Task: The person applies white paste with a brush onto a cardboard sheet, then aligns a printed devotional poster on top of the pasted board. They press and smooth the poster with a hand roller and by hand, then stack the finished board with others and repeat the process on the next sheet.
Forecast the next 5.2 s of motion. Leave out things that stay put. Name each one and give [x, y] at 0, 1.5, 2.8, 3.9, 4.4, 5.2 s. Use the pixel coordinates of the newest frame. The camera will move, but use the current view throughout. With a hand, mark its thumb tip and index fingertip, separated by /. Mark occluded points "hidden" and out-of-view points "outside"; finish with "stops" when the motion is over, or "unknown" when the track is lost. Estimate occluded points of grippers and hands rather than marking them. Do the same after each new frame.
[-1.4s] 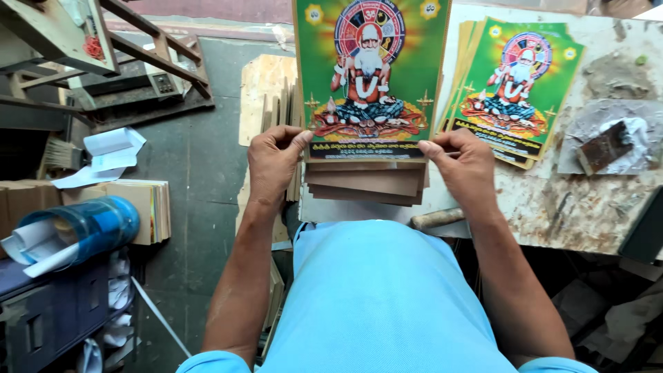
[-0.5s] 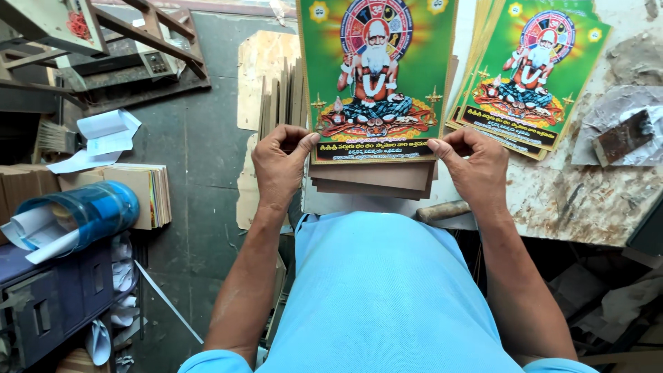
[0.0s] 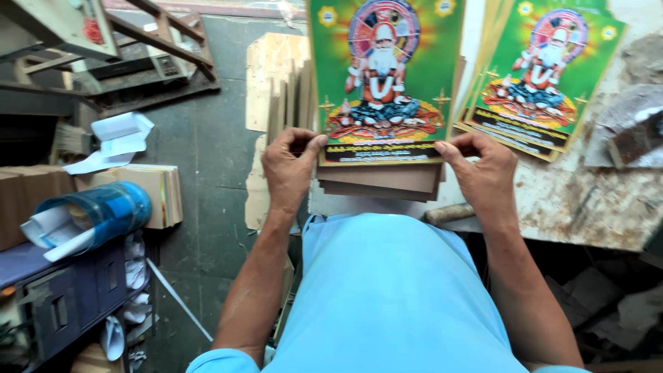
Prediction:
green devotional poster with board backing: [384, 75] [386, 99] [384, 100] [377, 96] [382, 85] [375, 89]
hand roller with wooden handle: [468, 211] [468, 211] [468, 211] [513, 202] [412, 150] [411, 160]
left hand: [324, 138]/[316, 138] [344, 46]/[330, 9] [340, 46]/[316, 13] [314, 133]/[314, 111] [337, 151]/[314, 113] [336, 156]/[311, 115]
right hand: [440, 144]/[447, 146] [442, 45]/[460, 14] [427, 163]/[472, 104] [532, 208]/[539, 209] [429, 134]/[436, 111] [428, 136]/[431, 133]

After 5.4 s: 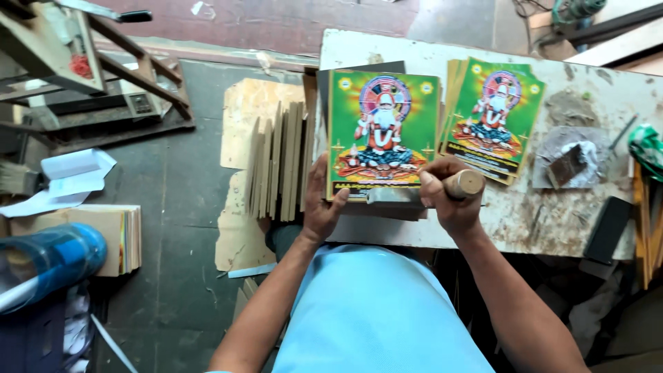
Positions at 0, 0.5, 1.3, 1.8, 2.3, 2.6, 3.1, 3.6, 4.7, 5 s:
hand roller with wooden handle: [409, 193] [398, 49] [376, 170] [360, 152] [363, 99] [345, 85] [481, 61] [472, 132] [476, 226] [495, 222]
left hand: [346, 191]/[325, 156] [344, 183]/[329, 145] [331, 193]/[319, 143] [351, 182]/[284, 145] [352, 186]/[291, 145] [348, 182]/[314, 143] [348, 182]/[320, 144] [357, 186]/[327, 145] [349, 184]/[336, 167] [312, 167]/[315, 170]
right hand: [422, 175]/[422, 174] [417, 17]/[424, 15] [382, 134]/[383, 132] [351, 138]/[354, 141] [343, 58]/[346, 58] [316, 52]/[328, 49] [516, 14]/[520, 18] [508, 80]/[492, 96] [419, 267]/[432, 228] [459, 245]/[475, 227]

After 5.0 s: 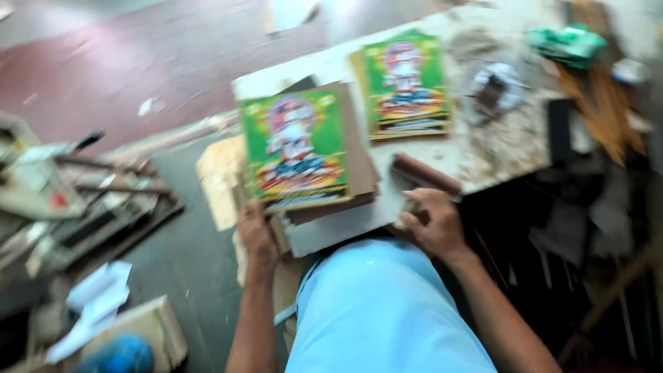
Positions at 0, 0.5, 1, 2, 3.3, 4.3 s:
green devotional poster with board backing: [296, 148] [409, 146] outside hidden hidden hidden
hand roller with wooden handle: [424, 182] [413, 189] [402, 196] stops
flat dark paste scraper: [489, 95] [489, 95] [489, 95] [481, 96] [457, 101] [363, 158]
brown cardboard sheet: [357, 155] [357, 155] [357, 155] [357, 155] [335, 133] [281, 159]
left hand: [255, 203]/[260, 205] [337, 175]/[344, 181] [287, 176]/[279, 164] [465, 164]/[464, 129] [343, 192]/[310, 164] [292, 213]/[256, 198]
right hand: [402, 215]/[408, 194] [443, 200]/[424, 190] [612, 213]/[592, 208] [483, 120]/[480, 95] [462, 101]/[458, 92] [385, 154]/[378, 154]

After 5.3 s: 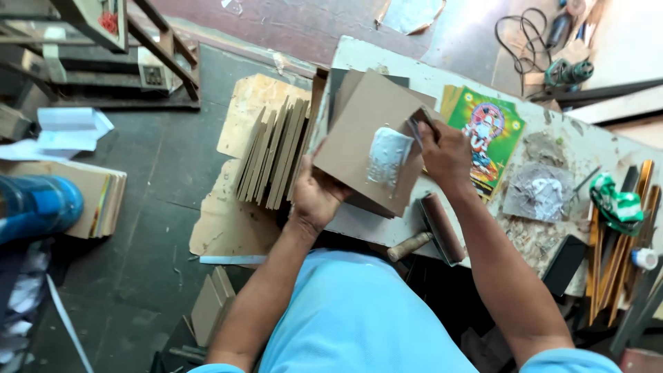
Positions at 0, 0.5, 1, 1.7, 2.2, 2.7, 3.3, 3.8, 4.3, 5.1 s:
flat dark paste scraper: [421, 125] [345, 159] [352, 125] [384, 114] [338, 141] [338, 163] [411, 123] [370, 164] [358, 206] [398, 151]
brown cardboard sheet: [375, 142] [381, 132] [385, 140] [386, 148] [395, 136] [393, 141] [387, 140] [385, 136] [386, 134] [379, 134]
left hand: [302, 155]/[331, 139] [302, 148]/[344, 143] [319, 153]/[350, 152] [320, 155]/[359, 156] [319, 151]/[358, 154] [321, 153]/[360, 160] [325, 152]/[362, 153] [325, 151]/[366, 156] [333, 156]/[364, 157] [328, 151]/[358, 149]
right hand: [420, 125]/[422, 126] [359, 161]/[358, 148] [358, 138]/[343, 121] [388, 121]/[382, 104] [348, 145]/[345, 138] [360, 169]/[340, 149] [417, 136]/[409, 123] [371, 179]/[375, 154] [379, 202]/[365, 190] [417, 158]/[405, 140]

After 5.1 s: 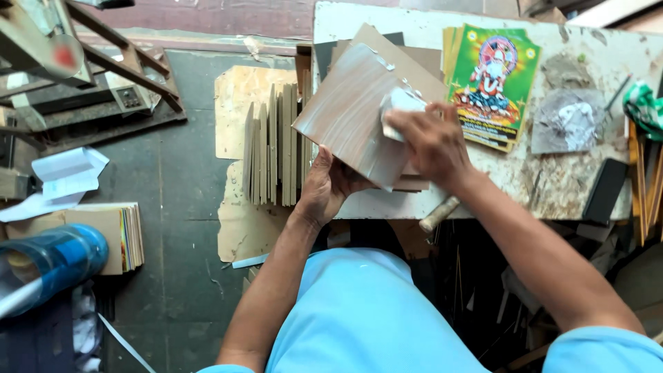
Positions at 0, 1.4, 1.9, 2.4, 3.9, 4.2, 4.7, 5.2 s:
flat dark paste scraper: [396, 122] [468, 133] [374, 169] [364, 78] [340, 99] [337, 180] [375, 108] [400, 116]
brown cardboard sheet: [370, 107] [369, 138] [376, 118] [363, 114] [371, 119] [372, 111] [363, 114] [365, 114]
left hand: [322, 145]/[352, 131] [292, 140]/[348, 125] [334, 154]/[357, 148] [300, 160]/[338, 152] [310, 162]/[352, 139] [320, 159]/[348, 146] [305, 156]/[345, 134] [315, 155]/[353, 130]
right hand: [418, 124]/[401, 108] [483, 130]/[471, 121] [388, 164]/[369, 154] [368, 80]/[360, 67] [353, 104]/[333, 97] [356, 183]/[334, 157] [395, 115]/[370, 108] [408, 119]/[393, 106]

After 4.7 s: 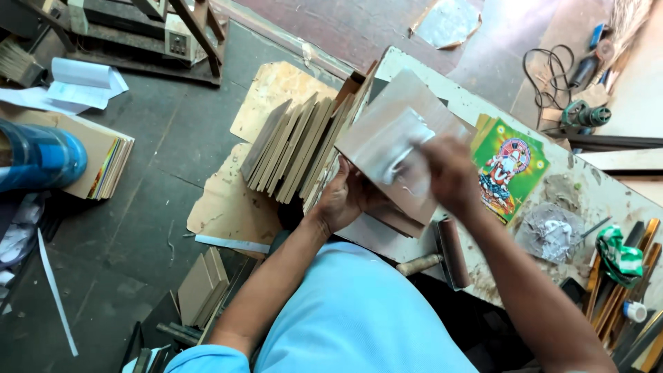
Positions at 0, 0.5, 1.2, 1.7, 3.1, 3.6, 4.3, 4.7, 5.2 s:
flat dark paste scraper: [418, 145] [436, 161] [404, 217] [417, 226] [477, 114] [377, 135] [356, 199] [389, 148] [406, 143]
left hand: [340, 156]/[379, 156] [353, 157]/[389, 156] [357, 157]/[378, 163] [361, 157]/[384, 153] [317, 157]/[369, 157] [331, 165]/[375, 166] [322, 164]/[371, 164] [322, 159]/[377, 162] [326, 156]/[377, 159]
right hand: [431, 158]/[415, 143] [440, 166]/[434, 150] [418, 216]/[409, 204] [428, 241]/[414, 215] [479, 116]/[477, 117] [393, 144]/[389, 144] [372, 198]/[367, 185] [404, 155]/[390, 145] [419, 157]/[408, 147]

